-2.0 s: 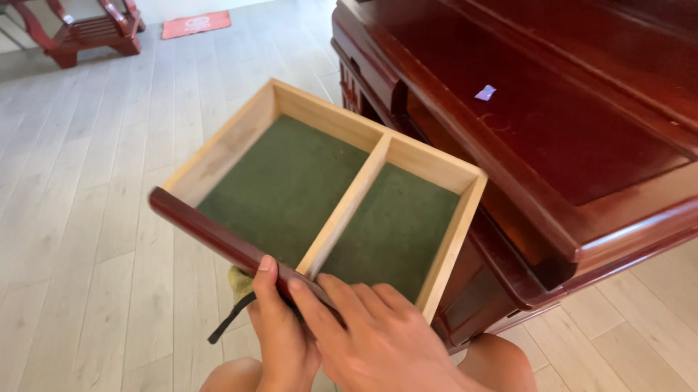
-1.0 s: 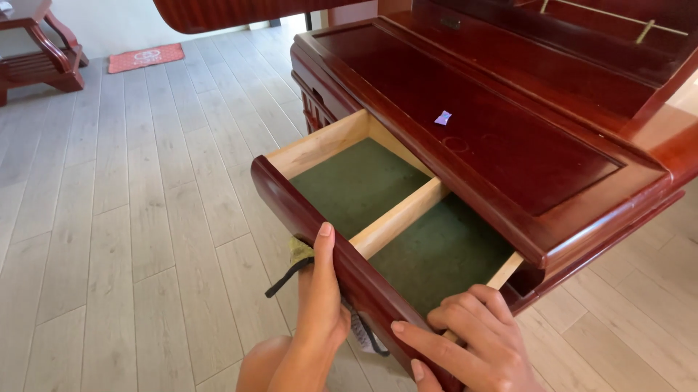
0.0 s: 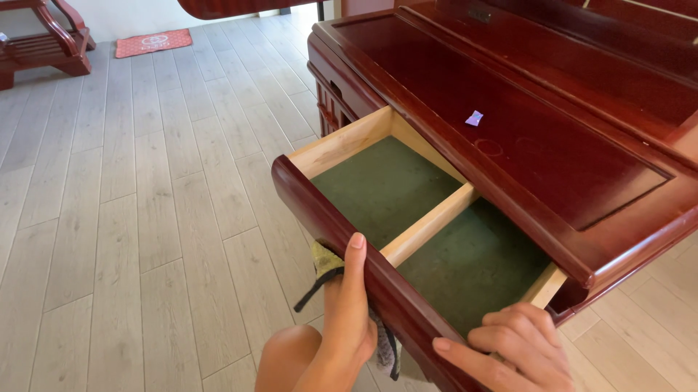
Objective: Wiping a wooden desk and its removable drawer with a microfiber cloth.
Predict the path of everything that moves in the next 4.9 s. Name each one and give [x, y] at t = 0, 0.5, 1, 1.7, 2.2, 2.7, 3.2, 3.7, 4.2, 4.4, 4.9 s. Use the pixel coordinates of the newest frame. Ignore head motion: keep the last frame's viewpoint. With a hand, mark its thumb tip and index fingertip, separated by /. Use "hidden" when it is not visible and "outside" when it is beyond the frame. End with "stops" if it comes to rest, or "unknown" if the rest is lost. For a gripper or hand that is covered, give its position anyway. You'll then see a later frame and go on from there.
wooden drawer with two compartments: [417, 231] [403, 232] [406, 230] [416, 233] [396, 238] [394, 230] [387, 230] [391, 230] [390, 237] [392, 222] [385, 237]
green and gray microfiber cloth: [327, 264] [292, 236] [299, 235] [312, 240] [280, 243] [276, 221] [270, 210] [273, 214] [272, 217] [274, 206] [249, 236]
left hand: [354, 242]/[363, 242] [332, 222]/[333, 221] [338, 221]/[332, 215] [354, 221]/[348, 215] [314, 231]/[318, 229] [306, 210]/[318, 214] [296, 203]/[305, 199] [297, 207]/[306, 202] [297, 212]/[309, 204] [304, 196]/[313, 196] [289, 209]/[304, 201]
right hand: [448, 356]/[441, 344] [540, 225]/[529, 190] [526, 229]/[522, 193] [529, 224]/[524, 191] [542, 220]/[527, 195] [542, 218]/[525, 194] [544, 217]/[527, 193] [543, 221]/[527, 189] [547, 219]/[530, 189] stops

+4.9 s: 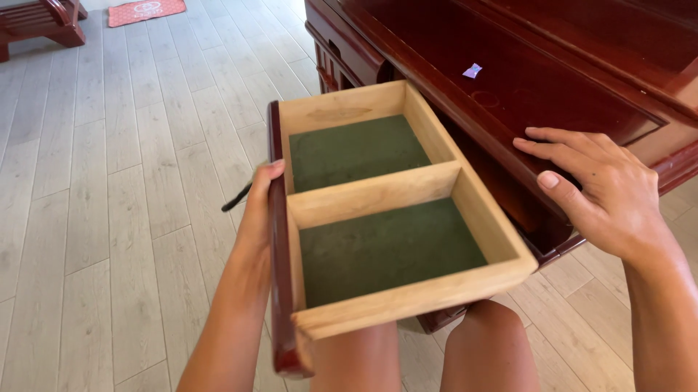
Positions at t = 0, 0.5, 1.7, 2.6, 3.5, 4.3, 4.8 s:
wooden drawer with two compartments: [376, 198] [362, 220] [364, 181] [397, 188] [386, 196] [370, 237] [388, 234]
green and gray microfiber cloth: [238, 197] [227, 233] [246, 200] [274, 203] [281, 213] [301, 242] [315, 261]
left hand: [277, 168]/[294, 163] [259, 201]/[280, 198] [274, 162]/[292, 156] [311, 164]/[322, 151] [319, 181]/[319, 157] unknown
right hand: [544, 177]/[527, 144] [553, 173]/[532, 144] [530, 196]/[523, 160] [529, 261]/[523, 199] [468, 295]/[515, 260] [450, 318]/[504, 276] [459, 308]/[514, 268]

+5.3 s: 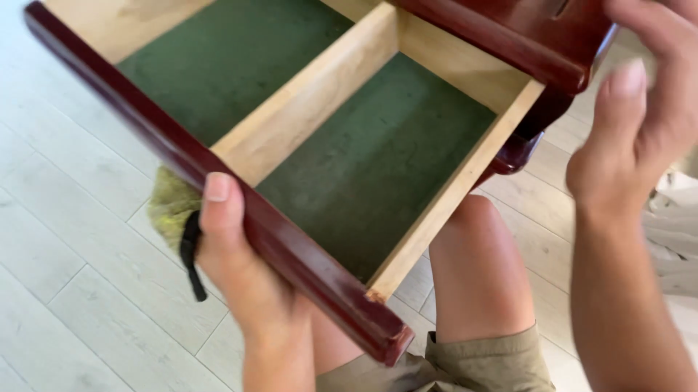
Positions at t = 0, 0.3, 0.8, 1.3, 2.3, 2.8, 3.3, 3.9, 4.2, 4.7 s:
wooden drawer with two compartments: [305, 98] [308, 78] [326, 27] [378, 9] outside stops
green and gray microfiber cloth: [177, 212] [188, 167] [222, 115] [304, 11] [437, 105] [384, 107] [204, 15] outside outside outside
left hand: [215, 190]/[229, 164] [244, 145]/[270, 138] [202, 103]/[251, 83] outside/[393, 32] [517, 119]/[435, 95] [402, 78]/[402, 103] [261, 29]/outside [182, 21]/outside outside outside
right hand: [614, 72]/[594, 23] [585, 30]/[516, 22] outside outside outside outside outside outside outside outside

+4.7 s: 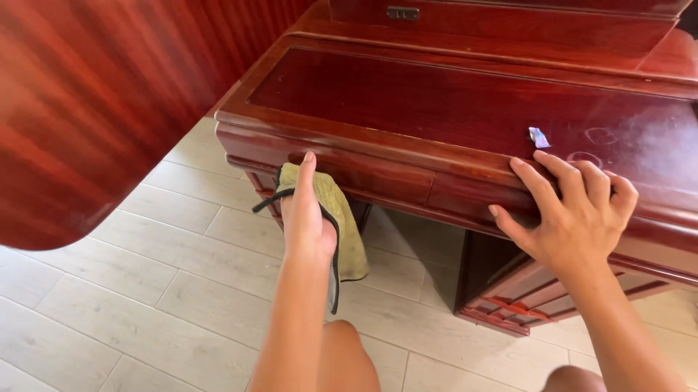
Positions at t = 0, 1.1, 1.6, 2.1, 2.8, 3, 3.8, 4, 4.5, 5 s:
wooden drawer with one compartment: [327, 166] [330, 191] [300, 239] [274, 261] [320, 288] [332, 308] [348, 309] [348, 310] [342, 319] [341, 317]
green and gray microfiber cloth: [333, 223] [335, 276] [228, 312] [227, 349] [233, 366] [181, 336] [294, 329] [293, 332] [294, 337] [301, 337]
left hand: [307, 163]/[297, 158] [308, 192]/[289, 219] [250, 287]/[249, 284] [266, 328]/[226, 317] [165, 368]/[191, 340] [168, 327]/[187, 314] [299, 257]/[299, 246] [299, 259]/[298, 251] [293, 266]/[288, 261] [318, 265]/[315, 257]
right hand: [494, 194]/[522, 156] [491, 194]/[516, 158] [489, 212]/[504, 179] [379, 297]/[374, 268] [398, 331]/[395, 292] [400, 337]/[395, 296] [413, 336]/[407, 306] [417, 329]/[409, 307] [412, 328]/[404, 301] [413, 337]/[405, 297]

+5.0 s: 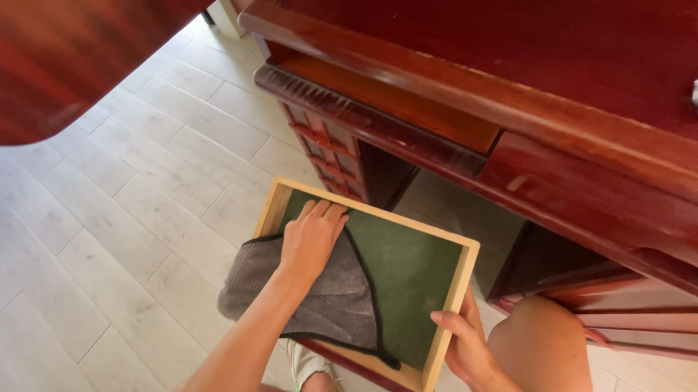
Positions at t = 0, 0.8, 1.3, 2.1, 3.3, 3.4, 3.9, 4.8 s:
wooden drawer with one compartment: [360, 281] [355, 282] [363, 286] [359, 284] [370, 282] [369, 289] [361, 288] [345, 302]
green and gray microfiber cloth: [311, 294] [310, 294] [313, 295] [330, 313] [344, 259] [342, 269] [308, 265] [329, 286]
thin dark hairpin: hidden hidden hidden outside [686, 108] stops
left hand: [342, 219]/[340, 210] [340, 227]/[337, 221] [346, 229]/[341, 221] outside/[696, 96] [416, 310]/[420, 265] [418, 314]/[423, 267] [340, 242]/[314, 214] [414, 330]/[411, 283]
right hand: [439, 323]/[440, 274] [433, 320]/[431, 270] [434, 322]/[433, 272] [431, 318]/[425, 272] [423, 329]/[433, 279] [423, 331]/[431, 280] [422, 335]/[427, 281] [419, 345]/[418, 281]

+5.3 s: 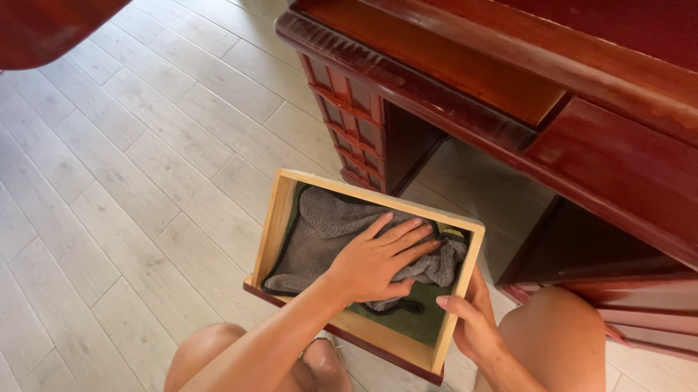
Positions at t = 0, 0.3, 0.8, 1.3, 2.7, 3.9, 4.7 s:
wooden drawer with one compartment: [365, 270] [375, 263] [370, 287] [372, 255] [388, 266] [397, 274] [402, 268]
green and gray microfiber cloth: [354, 248] [383, 240] [379, 255] [379, 255] [385, 252] [393, 264] [394, 250]
left hand: [411, 284]/[434, 240] [416, 265]/[411, 233] [367, 224]/[346, 212] [347, 205]/[323, 206] [414, 267]/[398, 224] [365, 235]/[372, 233] [404, 254]/[371, 239]
right hand: [445, 306]/[445, 252] [454, 301]/[456, 244] [460, 295]/[449, 245] [503, 256]/[505, 232] [436, 294]/[459, 249] [437, 297]/[462, 250] [444, 293]/[468, 247]

